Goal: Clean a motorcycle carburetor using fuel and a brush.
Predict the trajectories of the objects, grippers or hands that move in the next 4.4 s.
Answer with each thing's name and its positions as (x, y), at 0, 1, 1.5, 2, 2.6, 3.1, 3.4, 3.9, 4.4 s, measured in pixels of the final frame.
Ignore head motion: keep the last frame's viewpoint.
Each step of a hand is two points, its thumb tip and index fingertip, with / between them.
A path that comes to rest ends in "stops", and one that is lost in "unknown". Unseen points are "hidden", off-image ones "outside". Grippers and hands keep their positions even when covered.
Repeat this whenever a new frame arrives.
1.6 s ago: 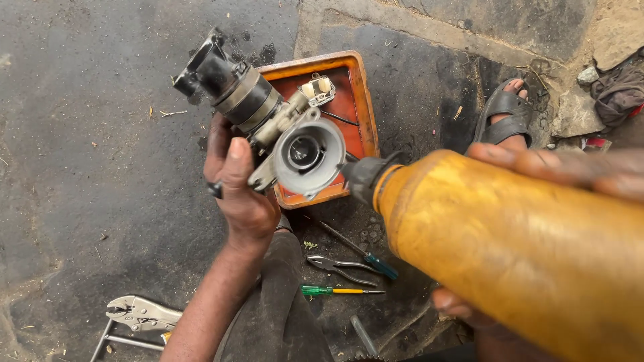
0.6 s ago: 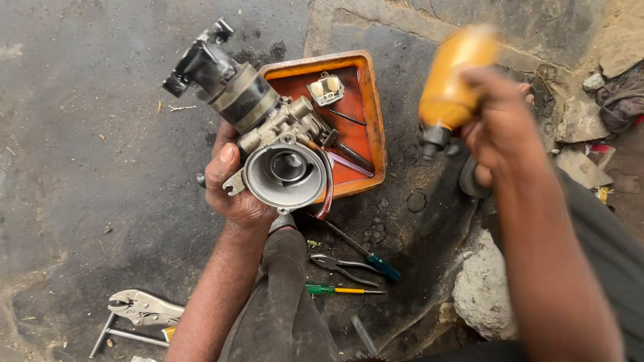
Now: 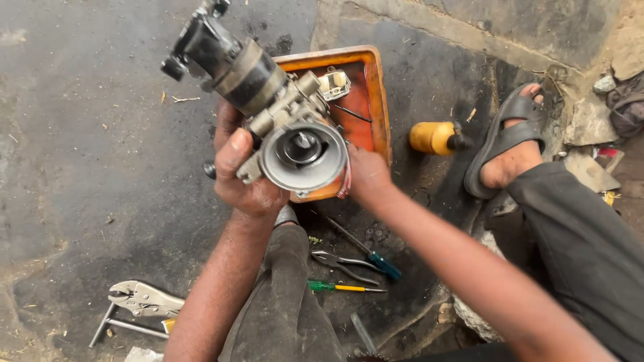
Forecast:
metal carburetor with black intake: (270, 109) (253, 127) (275, 122) (284, 106) (308, 108) (320, 111) (317, 117) (274, 116) (278, 128)
purple toothbrush: hidden (332, 193) (343, 185) (347, 178) (365, 145) (368, 147) (367, 169) (347, 199) (325, 188)
left hand: (239, 141)/(252, 77) (252, 170)/(226, 113) (266, 159)/(241, 112) (272, 144)/(253, 79) (295, 112)/(281, 83) (318, 131)/(287, 82) (305, 137)/(285, 83) (248, 154)/(254, 95) (244, 165)/(266, 104)
right hand: (349, 163)/(350, 156) (355, 224)/(335, 181) (379, 232)/(359, 185) (368, 220)/(351, 183) (392, 177)/(407, 174) (427, 194)/(431, 173) (427, 209)/(422, 181) (402, 268)/(419, 244) (384, 262)/(364, 219)

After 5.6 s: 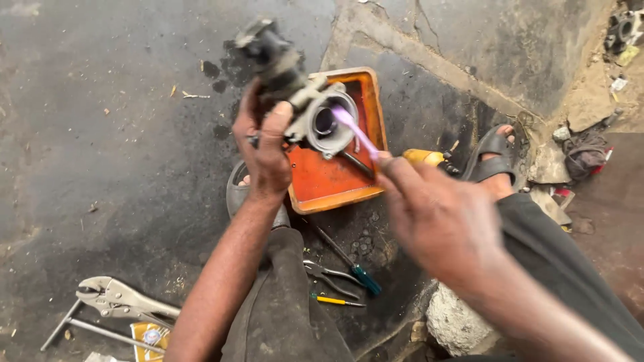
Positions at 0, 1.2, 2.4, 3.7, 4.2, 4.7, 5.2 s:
metal carburetor with black intake: (297, 93) (310, 112) (272, 98) (279, 94) (286, 89) (288, 92) (295, 106)
purple toothbrush: (360, 136) (387, 84) (365, 169) (312, 149) (322, 138) (328, 155) (326, 169)
left hand: (280, 109)/(275, 70) (289, 165)/(302, 96) (229, 101)/(253, 89) (235, 97)/(257, 83) (251, 95)/(263, 90) (262, 114)/(267, 60) (261, 111)/(286, 95)
right hand: (386, 185)/(386, 167) (397, 139)/(389, 120) (382, 188)/(379, 171) (319, 169)/(313, 153) (337, 168)/(341, 152) (337, 177)/(335, 175) (325, 190)/(328, 174)

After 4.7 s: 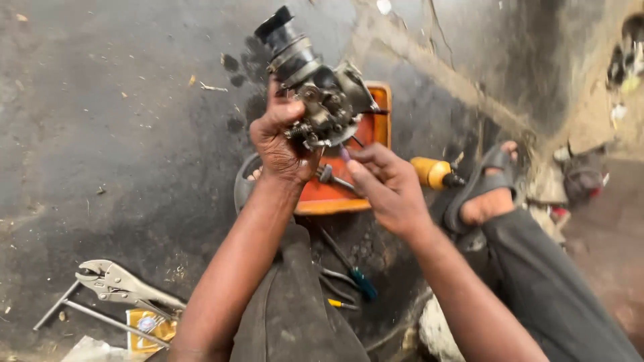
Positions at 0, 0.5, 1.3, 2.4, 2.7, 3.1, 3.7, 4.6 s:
metal carburetor with black intake: (317, 88) (320, 104) (281, 67) (294, 72) (295, 70) (310, 79) (326, 80) (331, 93)
purple toothbrush: (345, 155) (344, 167) (365, 169) (332, 146) (332, 152) (348, 137) (354, 142) (360, 144)
left hand: (292, 107)/(298, 57) (286, 106)/(311, 93) (235, 73)/(279, 18) (315, 79)/(304, 59) (311, 69)/(295, 44) (308, 78)/(314, 55) (322, 45)/(323, 48) (354, 74)/(324, 79)
right hand: (353, 176)/(351, 175) (342, 187)/(346, 172) (378, 186)/(380, 180) (345, 205)/(347, 177) (343, 202)/(346, 184) (359, 174)/(358, 163) (366, 173)/(369, 159) (409, 170)/(385, 149)

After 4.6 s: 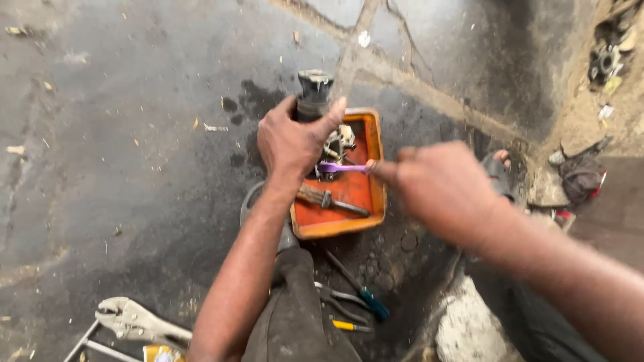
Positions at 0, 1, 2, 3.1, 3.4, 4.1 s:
metal carburetor with black intake: (322, 126) (321, 136) (335, 140) (374, 106) (411, 78) (449, 149)
purple toothbrush: (350, 168) (374, 194) (349, 195) (373, 176) (408, 145) (448, 228)
left hand: (340, 108)/(316, 115) (337, 118)/(316, 133) (367, 122)/(327, 133) (433, 106)/(357, 90) (474, 75)/(390, 54) (507, 144)/(438, 131)
right hand: (396, 188)/(373, 171) (391, 222)/(384, 198) (360, 220)/(355, 209) (395, 199)/(378, 191) (422, 181)/(420, 166) (473, 252)/(467, 232)

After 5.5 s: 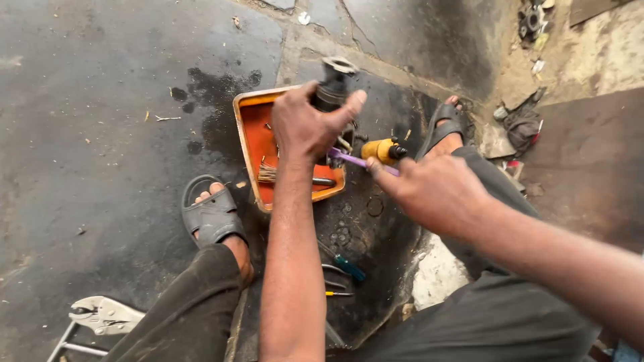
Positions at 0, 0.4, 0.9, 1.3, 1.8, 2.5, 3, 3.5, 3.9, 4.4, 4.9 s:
metal carburetor with black intake: (335, 111) (339, 110) (327, 104) (310, 108) (312, 108) (306, 119) (319, 118) (295, 116) (297, 111) (294, 105) (335, 110)
yellow squeeze bottle with black nozzle: (381, 151) (381, 151) (381, 151) (381, 151) (381, 151) (381, 151) (381, 151) (381, 151) (413, 142) (466, 127) (565, 137)
purple toothbrush: (362, 163) (353, 185) (337, 168) (340, 158) (348, 152) (351, 144) (362, 148) (340, 179) (329, 171) stops
left hand: (364, 98)/(337, 101) (362, 90)/(338, 96) (325, 85)/(318, 87) (285, 99)/(297, 85) (289, 99)/(302, 94) (273, 108)/(287, 106) (302, 98)/(310, 97) (269, 91)/(278, 93) (298, 101)/(284, 84) (285, 73)/(278, 80) (330, 72)/(316, 75)
right hand: (365, 192)/(360, 175) (352, 197)/(351, 182) (350, 192)/(345, 185) (352, 186)/(353, 177) (360, 189)/(362, 166) (358, 182)/(361, 158) (393, 178)/(381, 149) (357, 188)/(362, 172) (377, 166)/(381, 151) (464, 132)/(452, 120) (502, 164)/(529, 124)

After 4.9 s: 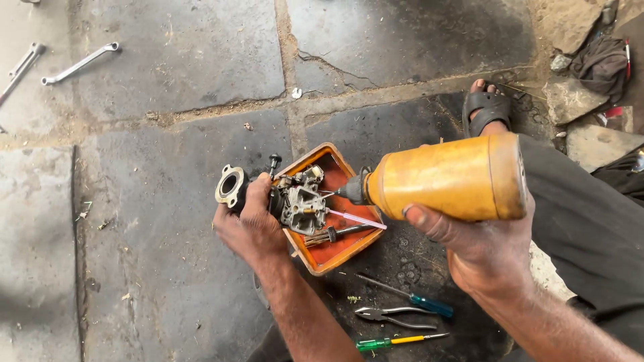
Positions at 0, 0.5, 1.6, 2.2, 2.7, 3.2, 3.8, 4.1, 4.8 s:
metal carburetor with black intake: (282, 198) (284, 197) (279, 197) (266, 195) (253, 195) (283, 198) (284, 195) (285, 196) (270, 204)
yellow squeeze bottle with black nozzle: (443, 181) (441, 184) (470, 157) (471, 165) (451, 180) (489, 148) (474, 168) (467, 185) (477, 187)
left hand: (258, 177)/(257, 178) (262, 176)/(259, 187) (292, 197)/(265, 188) (247, 200)/(208, 213) (232, 195)/(235, 195) (298, 199)/(263, 190) (299, 198)/(265, 189) (296, 199)/(267, 191) (274, 220)/(250, 197)
right hand: (415, 215)/(448, 151) (399, 219)/(427, 158) (418, 205)/(433, 151) (401, 209)/(428, 150) (372, 241)/(408, 167) (413, 194)/(432, 141) (383, 225)/(439, 145) (369, 244)/(431, 153) (389, 242)/(437, 156)

